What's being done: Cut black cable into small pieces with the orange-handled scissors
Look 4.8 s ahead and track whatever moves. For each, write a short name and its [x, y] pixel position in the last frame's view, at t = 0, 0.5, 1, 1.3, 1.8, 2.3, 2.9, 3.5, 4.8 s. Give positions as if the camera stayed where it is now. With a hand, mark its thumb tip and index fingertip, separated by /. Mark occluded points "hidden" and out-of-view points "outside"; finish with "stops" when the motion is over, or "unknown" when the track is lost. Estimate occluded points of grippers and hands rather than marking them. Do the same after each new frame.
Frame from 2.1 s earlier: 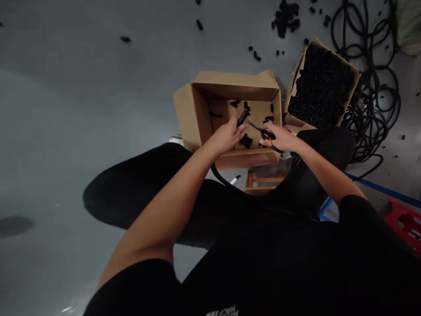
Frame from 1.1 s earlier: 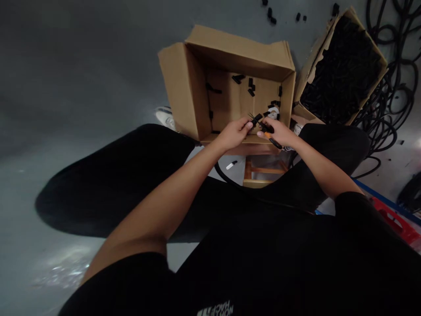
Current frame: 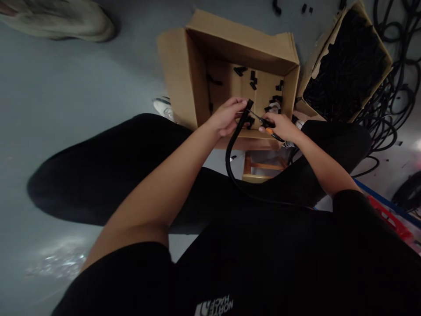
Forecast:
long black cable: [228, 156] [223, 159] [218, 162] [227, 157] [229, 154] [226, 156] [223, 160] [219, 162] [235, 158]
left hand: [249, 104]/[242, 106] [258, 109]/[248, 114] [254, 110]/[248, 121] [247, 109]/[240, 110] [249, 107]/[240, 104] [251, 109]/[243, 106] [253, 111]/[247, 119] [256, 115]/[251, 122] [255, 115]/[250, 113]

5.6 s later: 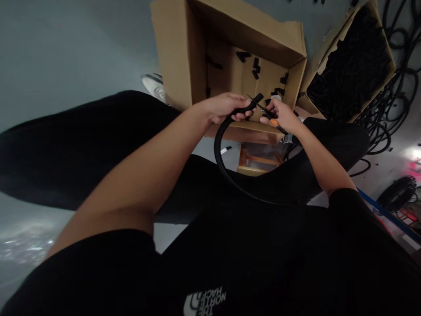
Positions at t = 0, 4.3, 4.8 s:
orange-handled scissors: [269, 113] hidden [272, 135]
long black cable: [218, 153] [246, 165] [245, 163]
left hand: [256, 104]/[251, 111] [281, 128]/[271, 131] unknown

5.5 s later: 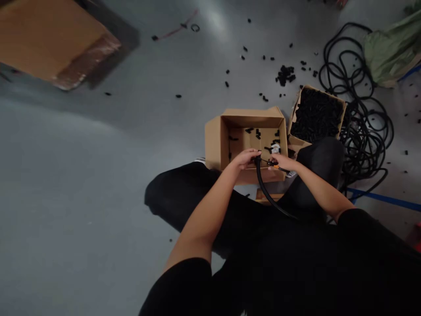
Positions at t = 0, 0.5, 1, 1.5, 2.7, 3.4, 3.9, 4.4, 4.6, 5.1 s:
orange-handled scissors: [271, 163] [273, 155] [261, 155] [263, 160] [261, 159] [262, 161] [260, 162] [258, 160] [258, 160] [264, 159]
long black cable: [262, 187] [260, 184] [243, 181] [239, 183] [250, 183] [239, 184] [242, 188] [244, 191] [243, 191] [242, 187]
left hand: [266, 154]/[256, 154] [262, 153]/[258, 153] [256, 150]/[250, 152] [255, 157]/[251, 162] [251, 147]/[248, 154] [255, 158]/[252, 161] [258, 157]/[249, 160] [257, 160]/[247, 161] [257, 159]/[248, 160] [258, 155]/[253, 162]
right hand: [266, 170]/[271, 163] [269, 160]/[271, 155] [258, 158]/[261, 153] [260, 162]/[260, 158] [260, 164]/[261, 158] [259, 165]/[259, 158] [258, 164]/[258, 158] [257, 165]/[259, 160] [257, 165]/[259, 160] [260, 167]/[261, 159]

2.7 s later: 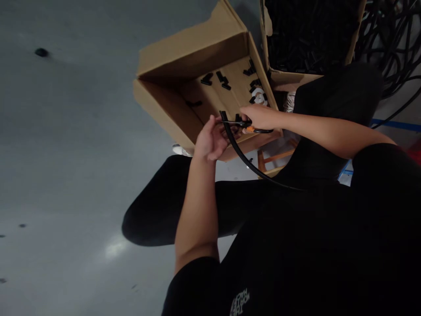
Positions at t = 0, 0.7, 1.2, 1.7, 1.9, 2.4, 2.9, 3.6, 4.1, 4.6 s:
orange-handled scissors: [245, 125] [247, 128] [244, 130] [241, 128] [242, 128] [248, 126] [250, 129] [251, 129] [252, 118] [252, 123]
long black cable: [243, 159] [229, 174] [236, 172] [241, 169] [239, 170] [234, 176] [233, 174] [230, 176] [234, 167] [243, 159]
left hand: [221, 112]/[223, 122] [233, 134]/[232, 135] [238, 127]/[228, 133] [240, 125]/[227, 131] [238, 125]/[228, 131] [235, 128]/[234, 137] [234, 134]/[232, 141] [227, 123]/[233, 142] [220, 123]/[224, 131] [222, 117]/[214, 126]
right hand: [246, 131]/[243, 123] [245, 135]/[240, 126] [243, 134]/[239, 126] [242, 134]/[241, 127] [242, 134]/[242, 127] [246, 139]/[244, 127] [241, 139]/[242, 128] [236, 137]/[244, 130] [250, 129]/[249, 118] [252, 134]/[249, 124]

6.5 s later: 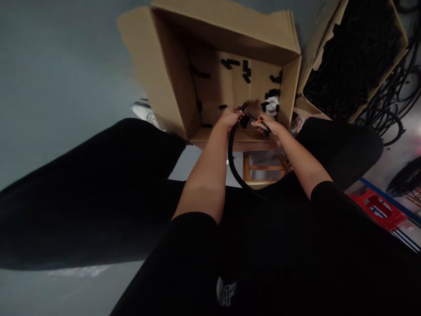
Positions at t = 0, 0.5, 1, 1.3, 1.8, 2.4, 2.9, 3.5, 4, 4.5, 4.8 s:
orange-handled scissors: [258, 121] [259, 122] [260, 122] [259, 121] [259, 122] [263, 118] [260, 120] [260, 110] [268, 139] [268, 125] [273, 133]
long black cable: [231, 160] [240, 167] [244, 162] [242, 162] [237, 162] [238, 161] [240, 162] [216, 162] [254, 123] [256, 112] [260, 122]
left hand: [246, 115]/[245, 113] [245, 120]/[245, 117] [249, 121]/[247, 117] [247, 123]/[247, 121] [246, 118]/[243, 119] [247, 123]/[247, 117] [246, 119]/[245, 115] [248, 108]/[246, 110] [255, 125]/[249, 136] [258, 120]/[256, 126] [261, 126]/[256, 136]

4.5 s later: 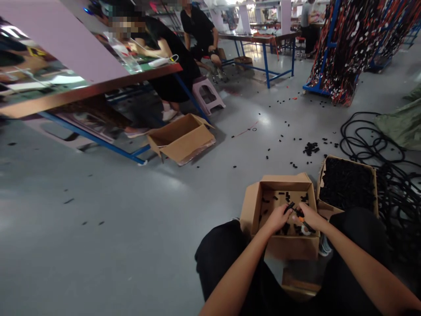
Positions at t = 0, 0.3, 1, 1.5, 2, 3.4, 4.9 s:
long black cable: [289, 206] [291, 208] [269, 253] [267, 254] [263, 249] [272, 257] [263, 259]
left hand: [291, 211]/[290, 215] [292, 211]/[289, 216] [287, 200]/[285, 207] [290, 207]/[284, 212] [287, 210]/[286, 222] [293, 209]/[288, 214] [287, 213]/[287, 215]
right hand: [291, 222]/[299, 213] [291, 221]/[300, 213] [296, 212]/[295, 205] [293, 217]/[295, 210] [294, 223]/[296, 216] [291, 219]/[293, 212] [294, 222]/[299, 215]

